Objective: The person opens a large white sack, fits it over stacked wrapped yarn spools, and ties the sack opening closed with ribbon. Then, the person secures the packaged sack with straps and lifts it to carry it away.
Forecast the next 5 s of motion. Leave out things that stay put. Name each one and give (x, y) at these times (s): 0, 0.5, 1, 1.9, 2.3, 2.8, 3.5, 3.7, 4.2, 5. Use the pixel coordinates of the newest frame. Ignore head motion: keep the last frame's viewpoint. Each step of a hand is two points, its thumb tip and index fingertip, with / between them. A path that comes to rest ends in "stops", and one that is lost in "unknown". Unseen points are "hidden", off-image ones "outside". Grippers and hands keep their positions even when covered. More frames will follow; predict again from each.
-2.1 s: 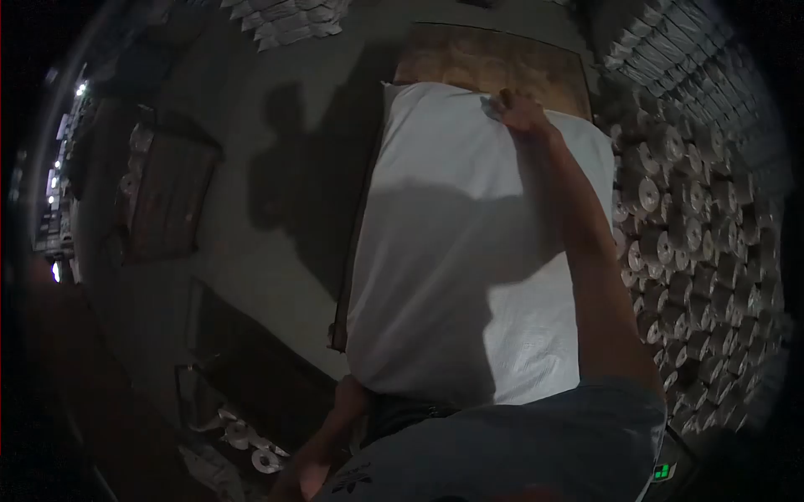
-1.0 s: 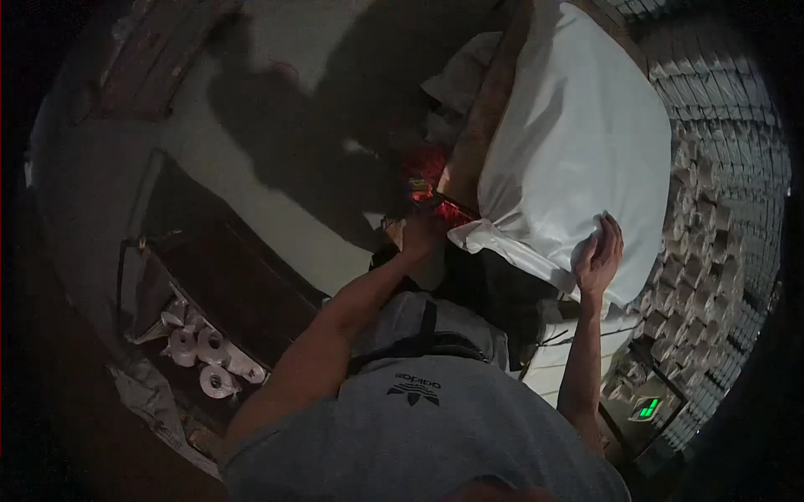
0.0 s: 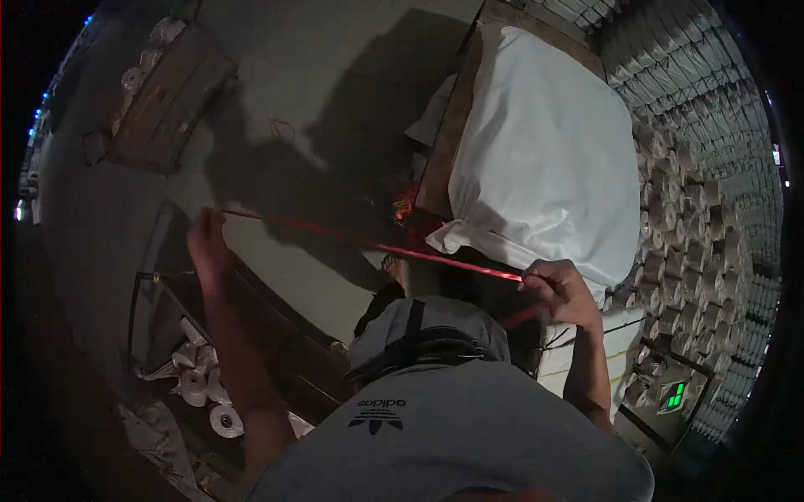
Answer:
large filled white sack: (546, 163) (553, 167) (560, 160) (558, 167) (558, 165) (559, 152) (551, 167) stops
red ribbon: (383, 247) (433, 246) (465, 246) (440, 249) (457, 241) (458, 225) (457, 255) (461, 240) (477, 257) (628, 324)
left hand: (219, 214)/(226, 220) (491, 216)/(488, 231) (454, 234)/(453, 225) (463, 230)/(463, 226) (457, 226)/(455, 223) (456, 226)/(458, 210) (468, 234)/(465, 237) (470, 236)/(462, 228) (477, 235)/(468, 222) (598, 321)/(591, 321)
right hand: (524, 280)/(522, 286) (455, 253)/(453, 252) (482, 234)/(484, 230) (467, 233)/(468, 231) (469, 236)/(470, 229) (433, 203)/(431, 198) (468, 241)/(462, 236) (460, 248)/(456, 240) (476, 241)/(469, 236) (660, 333)/(652, 337)

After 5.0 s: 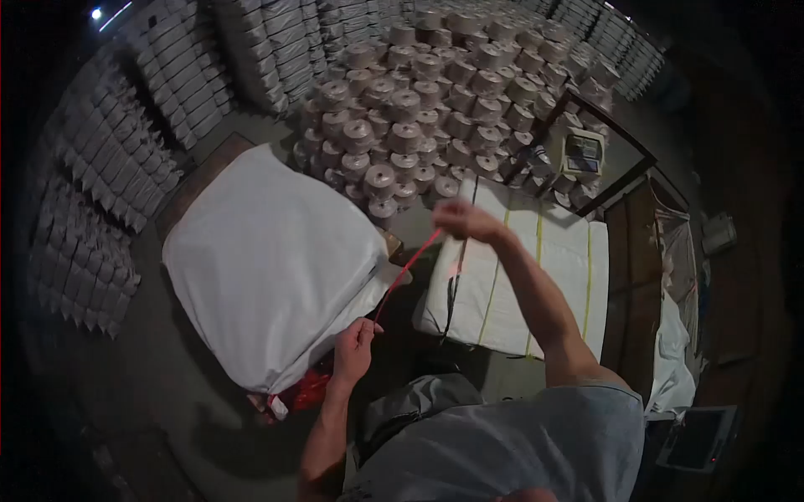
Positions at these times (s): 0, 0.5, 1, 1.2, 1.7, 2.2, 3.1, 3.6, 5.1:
red ribbon: (397, 279) (485, 193) (512, 164) (504, 166) (388, 317) (255, 341) (280, 347) (320, 342) (303, 268)
metal sack needle: hidden (563, 102) (516, 163) (508, 167) (424, 324) (270, 361) hidden hidden (328, 294)
left hand: (372, 325)/(374, 329) (471, 209)/(474, 224) (517, 164)/(521, 175) (505, 163)/(509, 173) (362, 285)/(352, 286) (303, 376)/(300, 373) (300, 358)/(294, 363) (299, 359)/(295, 362) (354, 320)/(351, 318)
right hand: (436, 220)/(440, 230) (562, 102)/(562, 109) (528, 171)/(527, 165) (516, 173)/(517, 169) (427, 315)/(424, 310) (266, 344)/(266, 341) (319, 377)/(315, 364) (315, 371)/(316, 368) (319, 273)/(324, 273)

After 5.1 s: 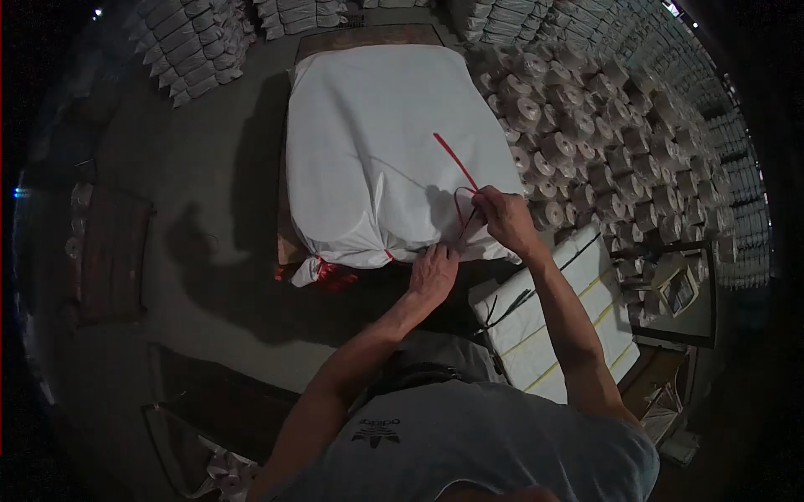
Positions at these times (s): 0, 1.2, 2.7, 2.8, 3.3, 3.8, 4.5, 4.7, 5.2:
large filled white sack: (396, 153) (400, 158) (397, 149) (395, 150) (391, 149) (377, 156) stops
red ribbon: (465, 186) (445, 249) (453, 249) (450, 245) (501, 243) (460, 274) (451, 268) (453, 285) (454, 267)
left hand: (450, 260)/(449, 256) (451, 254)/(447, 252) (470, 286)/(466, 275) (471, 285)/(466, 276) (494, 236)/(504, 242) (471, 279)/(466, 276) (461, 282)/(468, 286) (460, 269)/(468, 274) (477, 264)/(492, 276)
right hand: (476, 203)/(477, 205) (511, 437)/(510, 442) (473, 262)/(475, 275) (463, 255)/(464, 268) (566, 232)/(557, 252) (485, 315)/(485, 311) (416, 227)/(407, 243) (432, 223)/(434, 239) (413, 281)/(417, 271)

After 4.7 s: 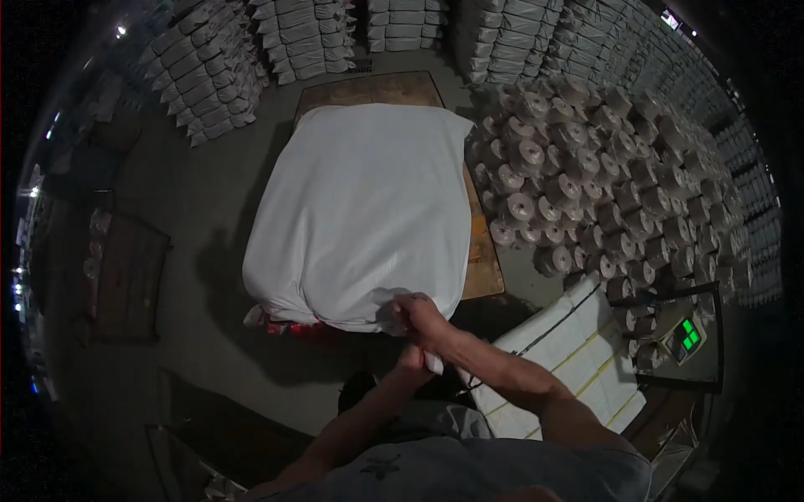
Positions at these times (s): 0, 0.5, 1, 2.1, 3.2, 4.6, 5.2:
red ribbon: (423, 354) (428, 335) (423, 372) (435, 348) (435, 348) hidden hidden
black strap: hidden hidden hidden hidden (230, 222) (360, 228) (361, 236)
left hand: (434, 338)/(442, 342) (446, 335)/(462, 347) (413, 355)/(404, 334) (322, 376)/(323, 373) (230, 238)/(242, 232) (459, 241)/(463, 241) (468, 209)/(466, 228)
right hand: (395, 299)/(396, 314) (388, 347)/(393, 337) (411, 343)/(416, 341) (390, 326)/(394, 317) (482, 270)/(478, 272) (466, 182)/(448, 180) (475, 239)/(479, 235)

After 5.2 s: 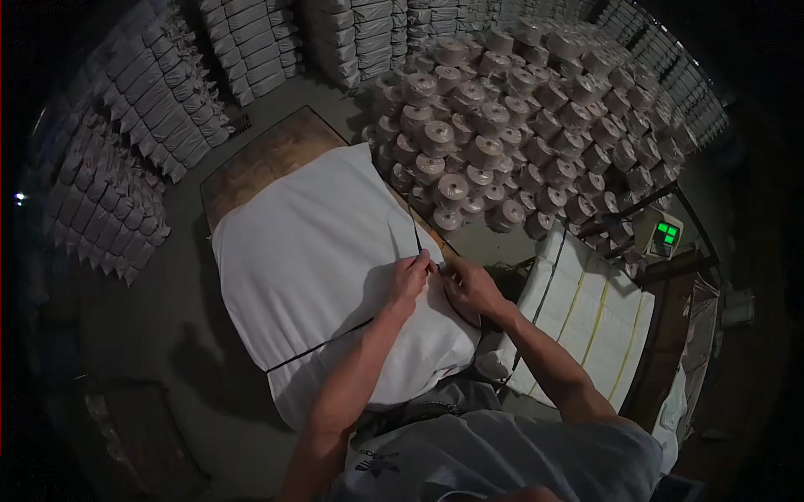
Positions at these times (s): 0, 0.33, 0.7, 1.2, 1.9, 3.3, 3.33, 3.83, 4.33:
left hand: (427, 253)/(434, 272) (427, 251)/(431, 274) (452, 269)/(443, 285) (446, 255)/(440, 272) (448, 266)/(442, 281) (448, 272)/(440, 282) stops
right hand: (448, 279)/(449, 272) (453, 281)/(451, 273) (438, 272)/(437, 264) (440, 281)/(445, 271) (436, 279)/(434, 264) (439, 280)/(433, 255) (440, 279)/(434, 256) (458, 277)/(457, 271) (467, 264)/(464, 263)

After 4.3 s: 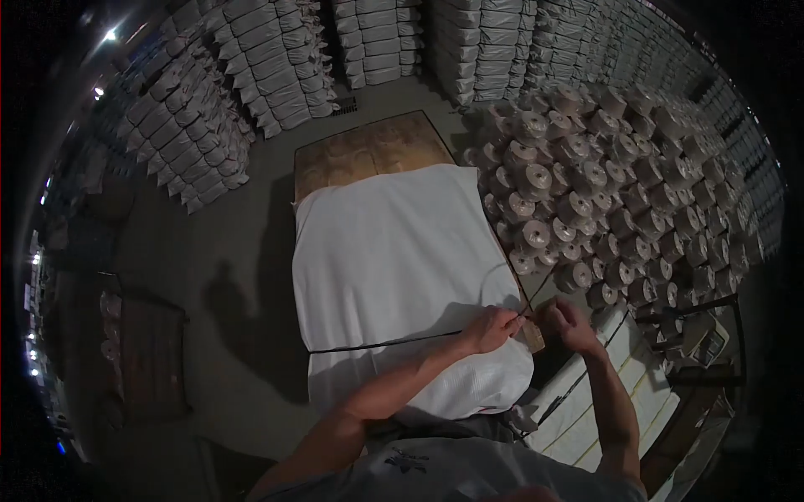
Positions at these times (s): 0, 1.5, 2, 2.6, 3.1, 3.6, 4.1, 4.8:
black strap: hidden hidden hidden hidden hidden hidden (430, 446) (564, 408)
left hand: (522, 318)/(509, 329) (541, 348)/(531, 349) (554, 292)/(546, 293) (516, 323)/(516, 317) (481, 326)/(480, 318) (335, 370)/(319, 362) (335, 377)/(308, 358) (258, 374)/(264, 379)
right hand: (544, 319)/(541, 318) (518, 292)/(521, 301) (530, 310)/(534, 308) (526, 322)/(526, 323) (523, 315)/(518, 319) (503, 393)/(493, 397) (443, 379)/(447, 378) (617, 397)/(629, 391)

